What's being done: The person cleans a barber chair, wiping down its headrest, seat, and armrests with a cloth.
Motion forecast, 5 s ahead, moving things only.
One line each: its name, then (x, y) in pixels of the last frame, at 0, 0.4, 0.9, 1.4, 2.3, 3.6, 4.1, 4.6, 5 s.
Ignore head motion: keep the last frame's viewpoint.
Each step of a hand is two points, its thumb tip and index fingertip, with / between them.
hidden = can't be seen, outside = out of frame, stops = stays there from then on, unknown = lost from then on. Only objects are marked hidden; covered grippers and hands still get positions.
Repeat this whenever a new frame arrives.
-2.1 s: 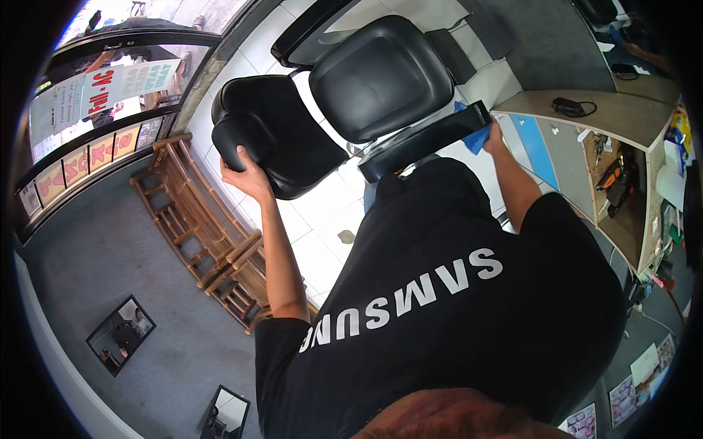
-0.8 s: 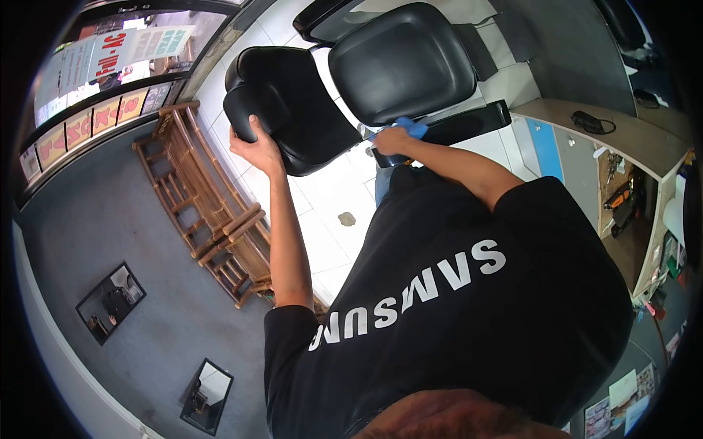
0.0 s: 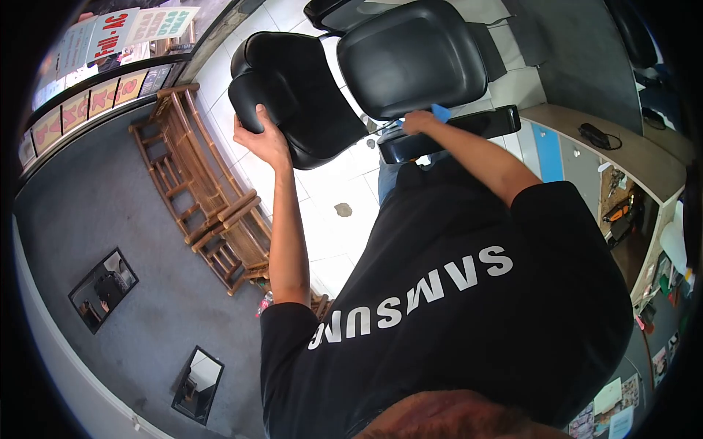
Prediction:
blue cleaning cloth: (437, 114) (378, 133) (366, 152) (342, 168) (280, 137) (265, 168) (267, 159) (260, 111) (247, 100)
black barber chair backrest with headrest: (299, 99) (295, 99) (293, 99) (287, 103) (251, 119) stops
left hand: (261, 104)/(239, 116) (261, 105)/(239, 115) (261, 104)/(240, 115) (258, 109)/(238, 116) (307, 192)/(307, 193) (262, 191)/(266, 179) (213, 169)/(210, 151) (211, 109)/(203, 99) (217, 100)/(217, 82)
right hand: (402, 124)/(410, 124) (368, 110)/(371, 119) (366, 118)/(359, 129) (343, 128)/(330, 138) (293, 176)/(273, 167) (291, 167)/(297, 144) (292, 141)/(295, 127) (284, 87)/(302, 76) (232, 118)/(239, 87)

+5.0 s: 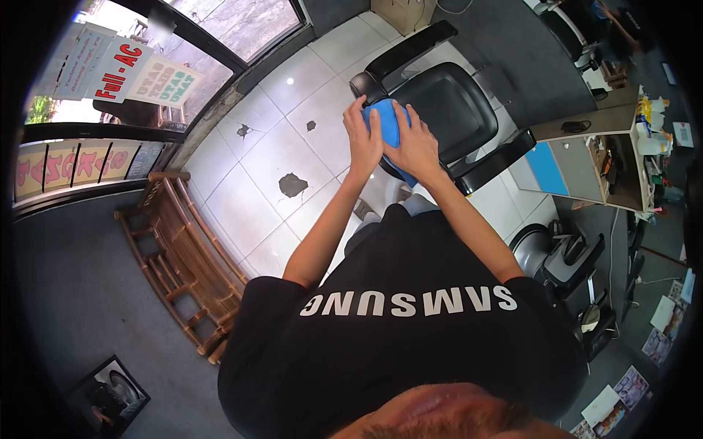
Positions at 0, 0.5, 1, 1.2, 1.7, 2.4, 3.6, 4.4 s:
blue cleaning cloth: (387, 125) (385, 131) (374, 91) (367, 86) (369, 75) (335, 121) (378, 79) (380, 70)
left hand: (376, 113)/(363, 99) (343, 114)/(342, 103) (310, 190)/(308, 194) (300, 202)/(299, 208) (278, 169)/(279, 173) (316, 108)/(328, 109) (378, 75)/(373, 88) (376, 68)/(370, 79)
right hand: (384, 137)/(400, 105) (406, 124)/(407, 110) (369, 80)/(376, 70) (350, 77)/(357, 72) (343, 95)/(351, 96) (334, 92)/(335, 99) (452, 154)/(445, 156) (453, 154)/(445, 157)

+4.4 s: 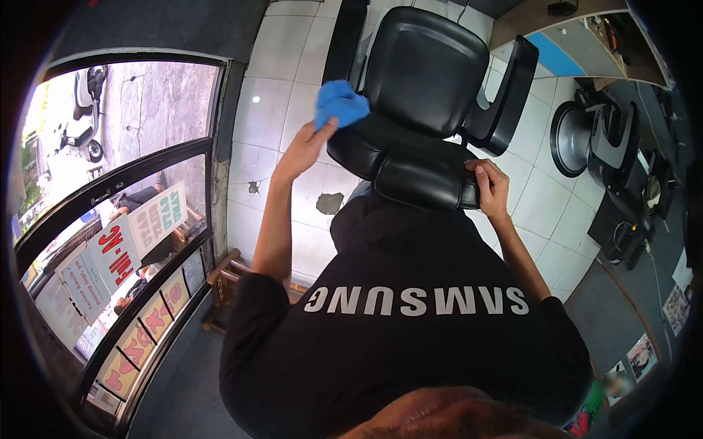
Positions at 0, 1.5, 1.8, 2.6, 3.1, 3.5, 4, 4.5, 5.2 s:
blue cleaning cloth: (341, 105) (331, 72) (325, 107) (335, 77) (341, 62) (337, 78) outside (342, 37) (313, 105)
left hand: (338, 121)/(340, 128) (332, 100)/(345, 84) (334, 125)/(337, 115) (331, 65)/(327, 70) (349, 83)/(357, 61) (352, 62)/(355, 60) outside (345, 61)/(354, 48) (306, 94)/(309, 96)
right hand: (479, 165)/(471, 167) (478, 165)/(472, 168) (479, 165)/(472, 168) (480, 166)/(474, 168) (482, 164)/(468, 167) (484, 169)/(469, 170) (486, 169)/(470, 170) (489, 171)/(473, 172) (497, 173)/(482, 175)

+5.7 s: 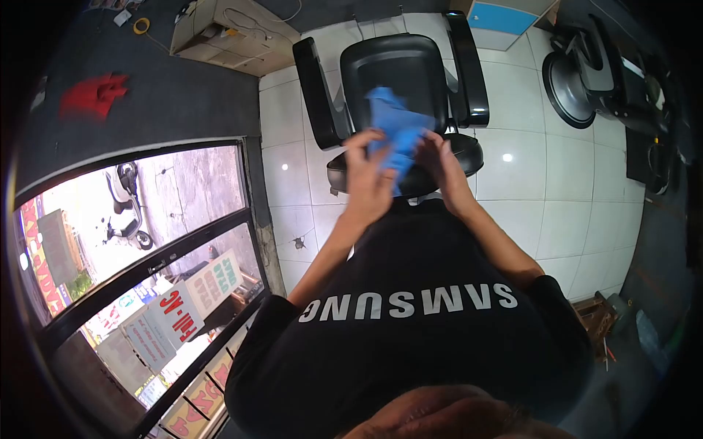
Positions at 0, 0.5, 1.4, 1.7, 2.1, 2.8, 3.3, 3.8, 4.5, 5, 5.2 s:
blue cleaning cloth: (395, 130) (479, 114) (357, 151) (386, 138) (356, 140) (364, 138) (409, 139) (429, 130) (414, 142) (427, 137) (389, 139)
left hand: (394, 170)/(391, 138) (350, 159)/(348, 147) (331, 149)/(327, 142) (331, 147)/(326, 140) (334, 146)/(328, 138) (331, 146)/(322, 137) (325, 150)/(312, 140) stops
right hand: (442, 141)/(419, 133) (488, 117)/(473, 113) (372, 152)/(383, 155) (396, 145)/(401, 143) (353, 140)/(359, 146) (361, 143)/(372, 144) (430, 132)/(441, 136) (439, 131)/(448, 135) (427, 138)/(438, 140) (424, 144)/(432, 143) (395, 144)/(406, 149)

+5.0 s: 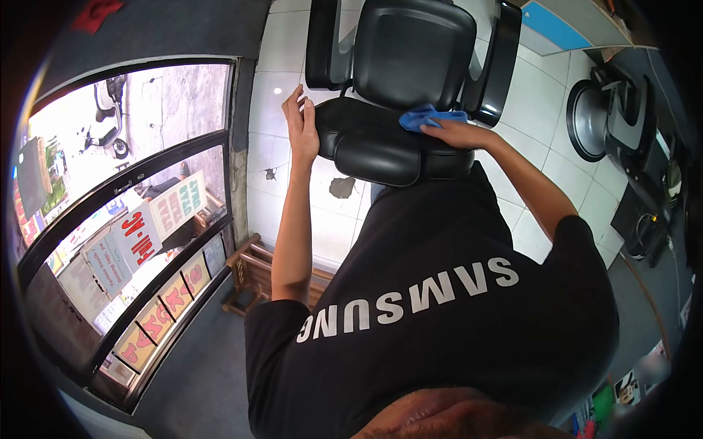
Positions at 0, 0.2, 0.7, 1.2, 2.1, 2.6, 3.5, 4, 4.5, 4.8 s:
blue cleaning cloth: (428, 119) (387, 103) (322, 93) (397, 105) (453, 128) (395, 118) (447, 103) (410, 103) (330, 96) (393, 117)
left hand: (309, 101)/(302, 87) (308, 100)/(301, 86) (304, 99)/(291, 83) (291, 104)/(281, 86) (290, 101)/(292, 85) (291, 101)/(294, 86) stops
right hand: (421, 127)/(431, 125) (391, 112)/(402, 119) (320, 98)/(334, 100) (407, 82)/(398, 92) (479, 115)/(467, 120) (399, 120)/(416, 130) (449, 115)/(450, 124) (396, 105)/(404, 114) (324, 93)/(333, 98) (408, 121)/(409, 129)

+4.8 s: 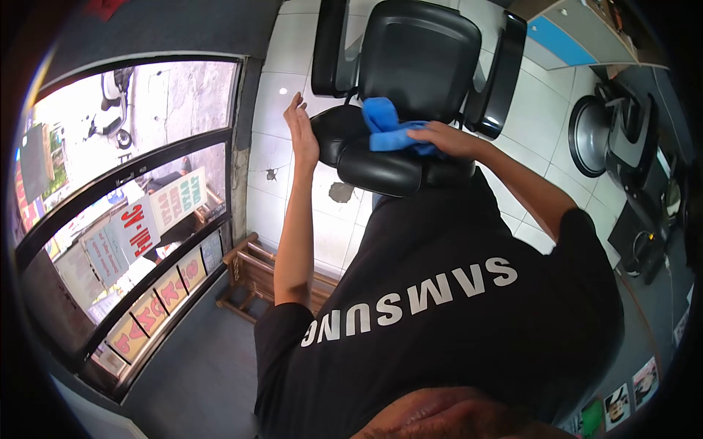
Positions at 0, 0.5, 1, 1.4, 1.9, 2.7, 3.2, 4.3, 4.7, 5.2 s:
blue cleaning cloth: (393, 128) (446, 122) (477, 150) (469, 144) (443, 185) (428, 243) (384, 229) (334, 203) (364, 177) (354, 226)
left hand: (300, 109)/(299, 94) (303, 109)/(304, 94) (301, 109)/(305, 93) (303, 109)/(306, 95) (301, 111)/(305, 96) (381, 241)/(395, 211) (388, 230)/(387, 216) (342, 208)/(352, 184) (371, 179)/(372, 163) (360, 226)/(365, 200)
right hand: (408, 133)/(409, 141) (454, 115)/(447, 125) (480, 144)/(471, 151) (465, 134)/(449, 139) (469, 164)/(455, 159) (454, 221)/(435, 225) (461, 174)/(456, 158) (417, 167)/(411, 153) stops

